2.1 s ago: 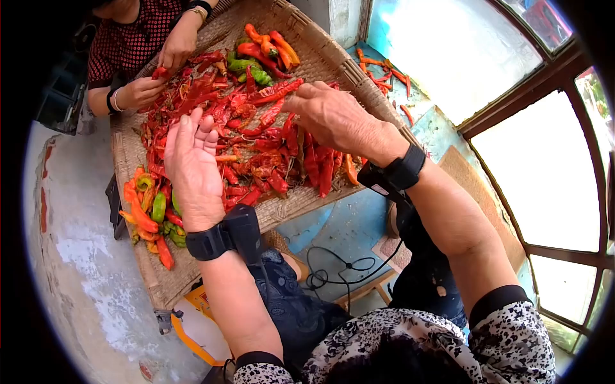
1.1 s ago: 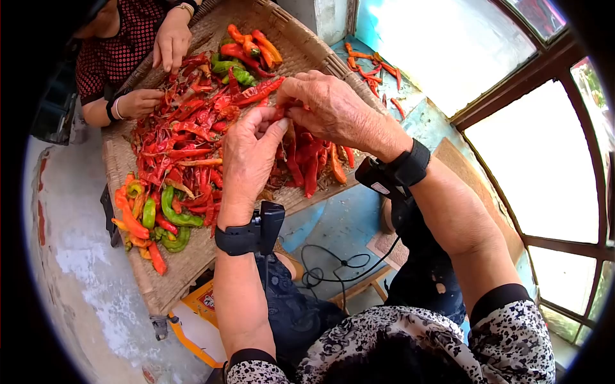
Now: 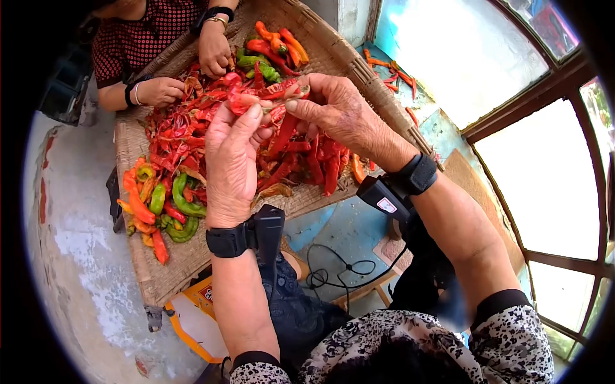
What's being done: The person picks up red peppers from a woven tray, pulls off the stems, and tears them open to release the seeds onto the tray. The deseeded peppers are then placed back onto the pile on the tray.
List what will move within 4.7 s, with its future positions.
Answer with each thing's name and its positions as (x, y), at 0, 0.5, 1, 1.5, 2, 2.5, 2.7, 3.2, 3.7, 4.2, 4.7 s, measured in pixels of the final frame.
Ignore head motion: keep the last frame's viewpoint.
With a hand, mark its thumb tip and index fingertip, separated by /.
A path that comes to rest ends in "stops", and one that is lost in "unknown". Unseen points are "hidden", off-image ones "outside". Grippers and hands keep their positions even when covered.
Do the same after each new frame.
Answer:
stubby red pepper with stem: (243, 103) (192, 109) hidden hidden hidden hidden hidden hidden hidden hidden hidden
long dark red pepper: hidden hidden hidden hidden (278, 136) (267, 108) (260, 106) (190, 103) hidden hidden hidden
broad red pepper: hidden hidden hidden hidden hidden hidden hidden (289, 127) (273, 97) (260, 108) hidden
left hand: (249, 102)/(250, 95) (214, 95)/(212, 90) (260, 142)/(249, 122) (198, 112)/(192, 107) (284, 132)/(282, 127) (264, 110)/(268, 113) (256, 109)/(255, 110) (187, 107)/(193, 107) (266, 111)/(269, 109) (266, 111)/(267, 106) (197, 115)/(196, 105)
right hand: (286, 102)/(289, 103) (294, 109)/(293, 100) (293, 134)/(290, 121) (302, 149)/(298, 132) (292, 123)/(293, 118) (280, 134)/(291, 123) (285, 137)/(289, 120) (306, 137)/(303, 127) (295, 104)/(299, 99) (272, 125)/(277, 120) (276, 171)/(278, 144)

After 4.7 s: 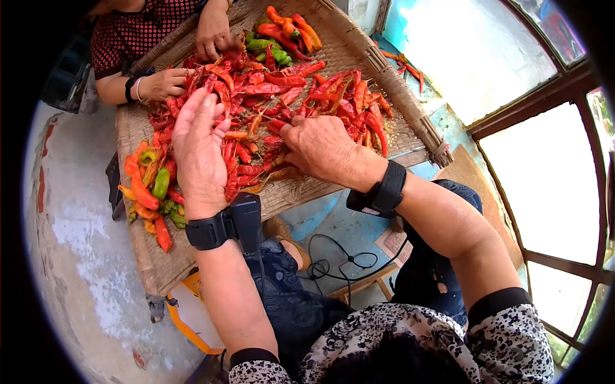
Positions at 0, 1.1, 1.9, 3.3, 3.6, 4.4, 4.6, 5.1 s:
flat orange dried pepper: hidden hidden hidden hidden hidden (301, 108) (310, 110) (273, 88)
left hand: (206, 95)/(205, 86) (263, 89)/(260, 79) (256, 81)/(255, 80) (207, 90)/(214, 84) (327, 106)/(323, 94) (299, 107)/(298, 92) (314, 116)/(314, 108) (269, 80)/(272, 82)
right hand: (285, 156)/(288, 129) (326, 100)/(321, 92) (343, 123)/(336, 117) (348, 122)/(335, 124) (325, 108)/(327, 100) (313, 105)/(317, 102) (316, 102)/(319, 94) (315, 125)/(321, 118)

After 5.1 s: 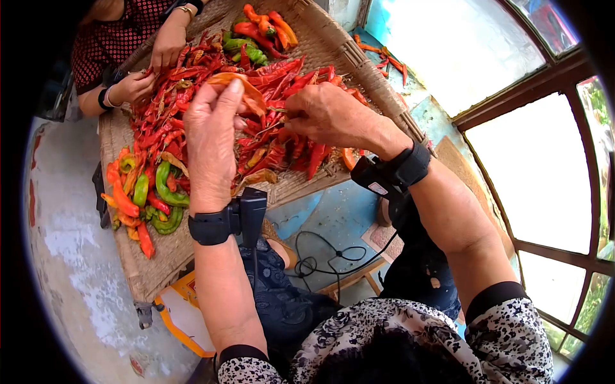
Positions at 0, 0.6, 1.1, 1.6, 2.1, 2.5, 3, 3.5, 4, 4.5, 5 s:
flat orange dried pepper: (241, 87) (174, 102) (174, 102) (174, 102) (174, 102) (174, 102) hidden hidden hidden hidden hidden
brownish yellow dried pepper: (258, 177) (258, 177) (258, 177) (258, 177) (255, 171) (264, 143) hidden hidden hidden hidden hidden
left hand: (237, 80)/(242, 81) (262, 110)/(266, 107) (205, 95)/(206, 85) (237, 109)/(240, 108) (195, 98)/(195, 89) (259, 131)/(258, 132) (192, 94)/(192, 87) (274, 124)/(273, 119) (280, 119)/(280, 107) (184, 99)/(187, 86) (290, 109)/(287, 97)
right hand: (288, 122)/(295, 115) (261, 103)/(267, 102) (260, 159)/(261, 143) (274, 109)/(274, 92) (264, 168)/(268, 155) (268, 124)/(271, 116) (287, 153)/(285, 147) (290, 111)/(294, 106) (297, 104)/(295, 98) (325, 136)/(309, 130) (299, 109)/(296, 98)

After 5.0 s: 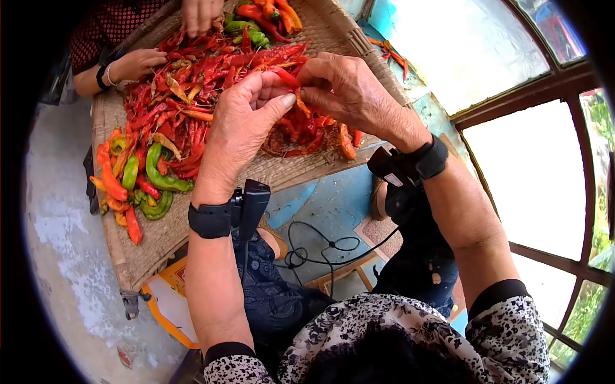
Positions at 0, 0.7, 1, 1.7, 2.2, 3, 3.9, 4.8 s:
long thin red pepper: hidden (285, 90) (278, 60) hidden hidden hidden hidden hidden
smooth orange pepper: (346, 142) (346, 142) (346, 142) (346, 142) (314, 110) (189, 70) hidden hidden
smooth orange-red pepper: hidden hidden hidden hidden hidden hidden (249, 80) (235, 77)
left hand: (294, 89)/(291, 77) (255, 78)/(254, 56) (197, 74)/(203, 59) (112, 98)/(101, 108) (293, 101)/(294, 75) (189, 76)/(184, 64) (270, 81)/(275, 78) (264, 77)/(266, 77)
right hand: (302, 91)/(300, 79) (307, 104)/(311, 88) (293, 95)/(301, 82) (346, 115)/(345, 117) (333, 102)/(331, 97) (355, 96)/(353, 89) (347, 100)/(333, 96) (321, 93)/(311, 83)

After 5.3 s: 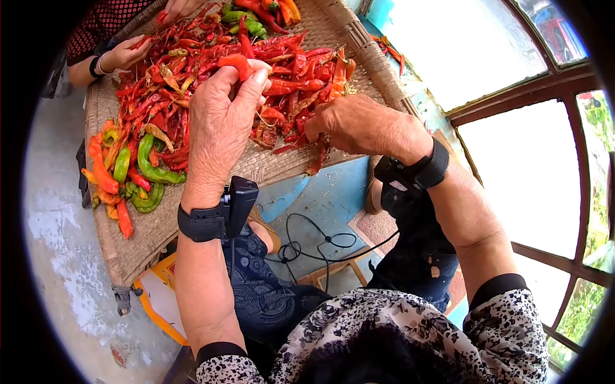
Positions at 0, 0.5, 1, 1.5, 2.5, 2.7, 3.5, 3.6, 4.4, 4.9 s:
smooth orange-red pepper: (235, 65) (228, 50) hidden hidden hidden hidden hidden hidden hidden hidden
shriveled red pepper: (318, 154) (279, 79) hidden hidden hidden hidden hidden hidden hidden hidden
short red pepper: hidden hidden hidden hidden (307, 92) (254, 56) hidden hidden hidden hidden
left hand: (262, 70)/(264, 69) (248, 61)/(253, 66) (149, 69)/(163, 66) (147, 62)/(150, 51) (301, 94)/(297, 96) (243, 63)/(245, 65) (305, 99)/(297, 87) (305, 98)/(303, 92) (299, 88)/(296, 67) (120, 77)/(104, 87)
right hand: (324, 133)/(317, 133) (299, 77)/(307, 83) (289, 74)/(295, 79) (313, 55)/(312, 49) (323, 84)/(325, 78) (343, 71)/(343, 64) (325, 96)/(320, 87) (314, 97)/(311, 86) (310, 89)/(311, 81) (323, 72)/(307, 62)

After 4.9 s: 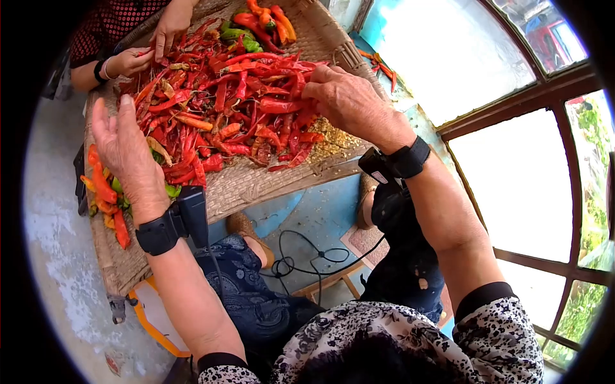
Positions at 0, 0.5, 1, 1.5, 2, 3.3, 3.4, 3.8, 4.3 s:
glossy red pepper: (279, 106) (285, 93) (285, 95) (267, 86) hidden hidden hidden hidden hidden
long tapered red pepper: hidden hidden hidden hidden hidden (293, 110) (283, 104) (239, 93) hidden
thick red pepper: hidden hidden hidden hidden hidden hidden hidden (296, 140) (293, 126)
left hand: (124, 89)/(107, 97) (275, 101)/(273, 86) (296, 103)/(289, 90) (242, 76)/(251, 70) (183, 84)/(173, 72) (274, 111)/(268, 98) (284, 112)/(278, 104) (225, 78)/(229, 77) (207, 90)/(215, 75)
right hand: (316, 93)/(301, 82) (320, 85)/(316, 79) (308, 94)/(307, 88) (301, 120)/(296, 111) (307, 108)/(303, 100) (306, 109)/(318, 108) (298, 105)/(308, 105) (304, 104)/(298, 100) (311, 100)/(302, 101)

